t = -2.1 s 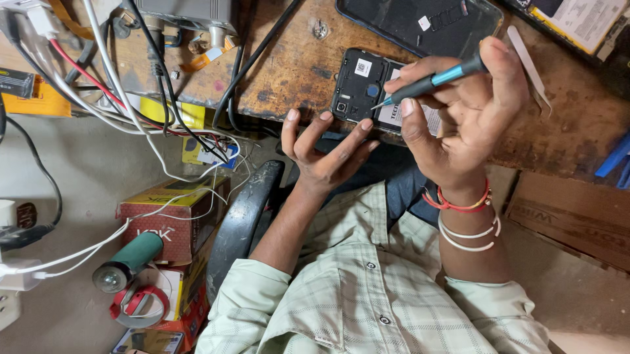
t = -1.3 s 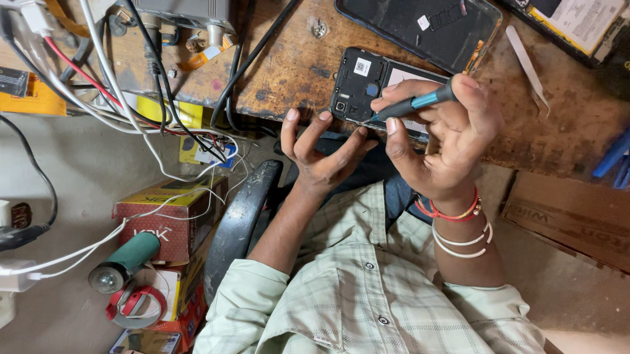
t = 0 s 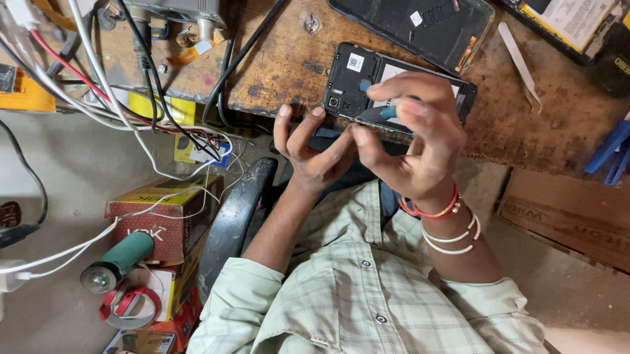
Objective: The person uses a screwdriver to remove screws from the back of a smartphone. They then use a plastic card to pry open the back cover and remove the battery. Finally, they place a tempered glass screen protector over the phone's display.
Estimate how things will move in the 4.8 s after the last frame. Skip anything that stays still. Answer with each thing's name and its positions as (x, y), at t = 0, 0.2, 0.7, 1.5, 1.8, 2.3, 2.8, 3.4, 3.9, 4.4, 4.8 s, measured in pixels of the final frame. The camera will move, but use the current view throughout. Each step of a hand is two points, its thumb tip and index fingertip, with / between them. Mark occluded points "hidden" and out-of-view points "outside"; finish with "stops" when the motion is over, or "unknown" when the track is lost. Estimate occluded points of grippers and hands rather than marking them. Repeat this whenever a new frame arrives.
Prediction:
black and teal precision screwdriver: (386, 113) (385, 112) (387, 111) (403, 93) (479, 51) (461, 47) (508, 59) (406, 71) (411, 54) (403, 64) (394, 71)
left hand: (358, 131)/(352, 129) (362, 133)/(353, 128) (363, 131)/(356, 124) (366, 138)/(358, 124) stops
right hand: (364, 130)/(401, 103) (368, 120)/(401, 95) (371, 119)/(412, 92) (382, 110)/(450, 62) (441, 68)/(561, 35) (423, 66)/(533, 28) (469, 77)/(605, 54) (379, 93)/(436, 60) (401, 71)/(452, 28) (390, 81)/(435, 44) (379, 93)/(421, 59)

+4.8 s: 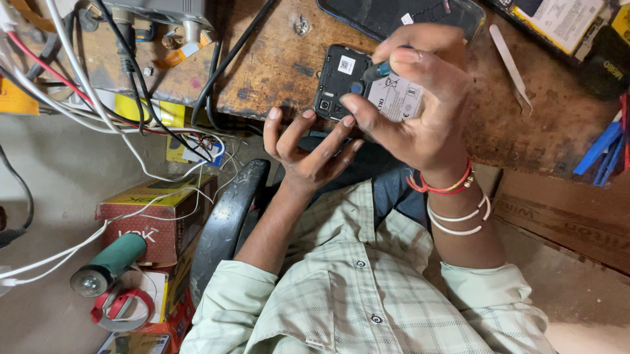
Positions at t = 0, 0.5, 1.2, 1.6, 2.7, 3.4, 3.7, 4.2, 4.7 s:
black and teal precision screwdriver: (382, 70) (390, 50) (392, 41) (396, 41) (418, 39) (556, 73) (547, 87) stops
left hand: (358, 136)/(348, 121) (357, 132)/(347, 118) (357, 132)/(347, 116) (356, 131)/(347, 116) (357, 133)/(348, 118) (355, 135)/(348, 119) (353, 135)/(346, 120) (353, 136)/(315, 117) (355, 137)/(317, 115)
right hand: (368, 92)/(408, 58) (375, 72)/(428, 26) (370, 67)/(428, 16) (384, 63)/(442, 8) (391, 60)/(472, 3) (549, 97)/(567, 72) (420, 150)/(468, 101) (400, 151)/(450, 94) (412, 155)/(448, 85)

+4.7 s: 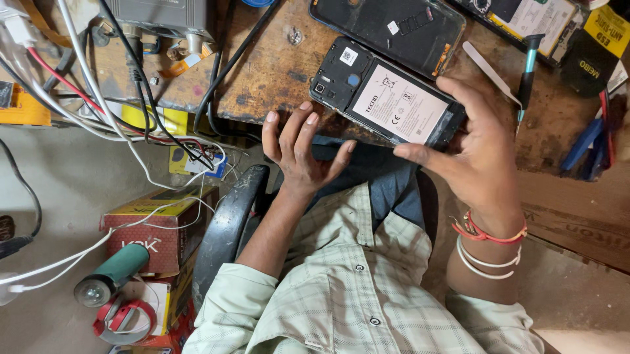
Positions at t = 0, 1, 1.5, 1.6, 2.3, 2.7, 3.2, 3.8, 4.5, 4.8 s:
opened Tecno smartphone: (387, 96) (500, 70) (451, 56) (432, 58) (445, 59) (440, 64) (455, 62) (465, 72) (476, 74) (431, 100)
black phone back cover: (387, 28) (373, 27) (362, 27) (363, 27) (361, 31) (360, 31) (362, 31) (352, 33) stops
left hand: (350, 137)/(313, 115) (402, 73)/(405, 29) (388, 80)/(388, 36) (382, 91)/(376, 42) (380, 101)/(359, 54) (380, 100)/(357, 52) (378, 102)/(361, 50) (392, 49)/(371, 11) (363, 28)/(369, 9) (322, 76)/(367, 42)
right hand: (401, 148)/(432, 82) (526, 107)/(539, 84) (468, 109)/(484, 83) (463, 120)/(466, 87) (455, 97)/(477, 76) (451, 103)/(468, 83) (459, 99)/(488, 79) (512, 119)/(512, 101) (524, 124)/(515, 104) (469, 159)/(465, 119)

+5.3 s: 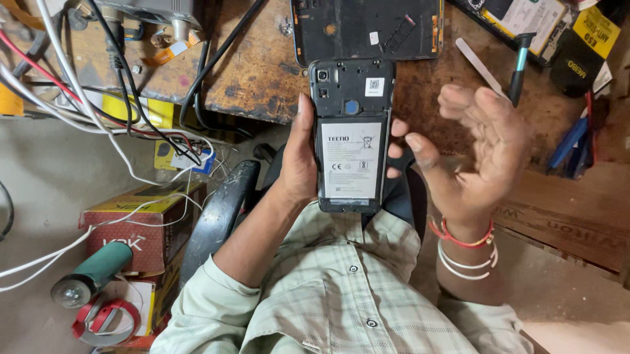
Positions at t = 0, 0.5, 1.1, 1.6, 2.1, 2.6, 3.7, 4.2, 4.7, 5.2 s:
black and teal precision screwdriver: (518, 75) (517, 77) (573, 71) (460, 108) (437, 98) (428, 97) (423, 79) (431, 69) (433, 66) (441, 65)
left hand: (296, 97)/(381, 108) (296, 94)/(378, 101) (291, 97)/(374, 94) (292, 97)/(375, 94) (295, 96)/(374, 92) (294, 93)/(381, 103) (294, 95)/(377, 93) stops
right hand: (411, 139)/(482, 97) (466, 95)/(524, 47) (565, 71)/(588, 56) (444, 112)/(543, 113) (424, 104)/(507, 102) (411, 94)/(491, 98) (402, 94)/(490, 70) (409, 80)/(498, 53) (421, 82)/(500, 46) (420, 84)/(520, 52)

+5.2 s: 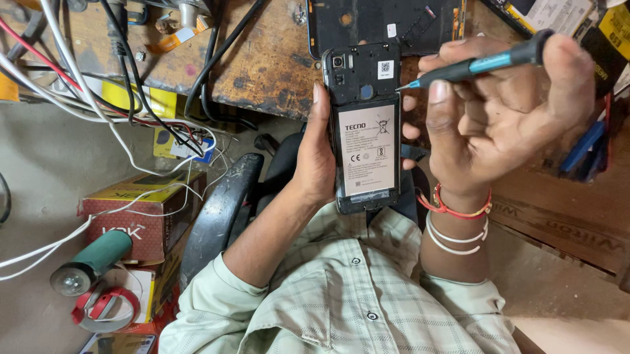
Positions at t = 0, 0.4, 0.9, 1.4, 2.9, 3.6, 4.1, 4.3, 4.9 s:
black and teal precision screwdriver: (472, 67) (544, 64) (541, 81) stops
opened Tecno smartphone: (364, 128) (364, 129) (361, 129) (430, 96) (477, 52) (371, 131) (377, 141) (374, 142) (369, 145)
left hand: (310, 87)/(395, 90) (309, 89)/(393, 88) (304, 91)/(390, 84) (366, 130)/(381, 79) (392, 129)/(369, 56) (312, 112)/(393, 106) (329, 101)/(395, 106) (325, 99)/(387, 97) (323, 93)/(393, 104)
right hand: (446, 85)/(570, 61) (512, 84)/(611, 61) (510, 130)/(529, 114) (447, 158)/(461, 134) (495, 103)/(508, 82) (380, 196)/(412, 178) (379, 130)/(440, 57) (378, 121)/(394, 47) (372, 117)/(382, 57)

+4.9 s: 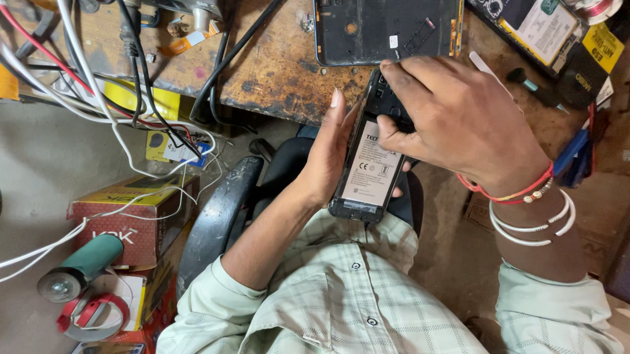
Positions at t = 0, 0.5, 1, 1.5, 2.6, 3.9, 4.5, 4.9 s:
black and teal precision screwdriver: (538, 91) (538, 91) (538, 91) (538, 91) (597, 76) (469, 39) (452, 37) (452, 36)
opened Tecno smartphone: (374, 148) (369, 145) (371, 141) (378, 144) (389, 143) (382, 143) stops
left hand: (331, 96)/(396, 109) (323, 92)/(391, 100) (349, 98)/(396, 121) (352, 104)/(400, 110) (361, 104)/(405, 113) (363, 101)/(403, 117) (363, 100)/(405, 122) (362, 102)/(404, 125)
right hand: (378, 120)/(390, 63) (376, 109)/(376, 58) (380, 112)/(391, 57) (546, 81)/(563, 68) (574, 102)/(591, 88) (432, 75)/(523, 54) (418, 68)/(497, 54) (434, 62)/(517, 40)

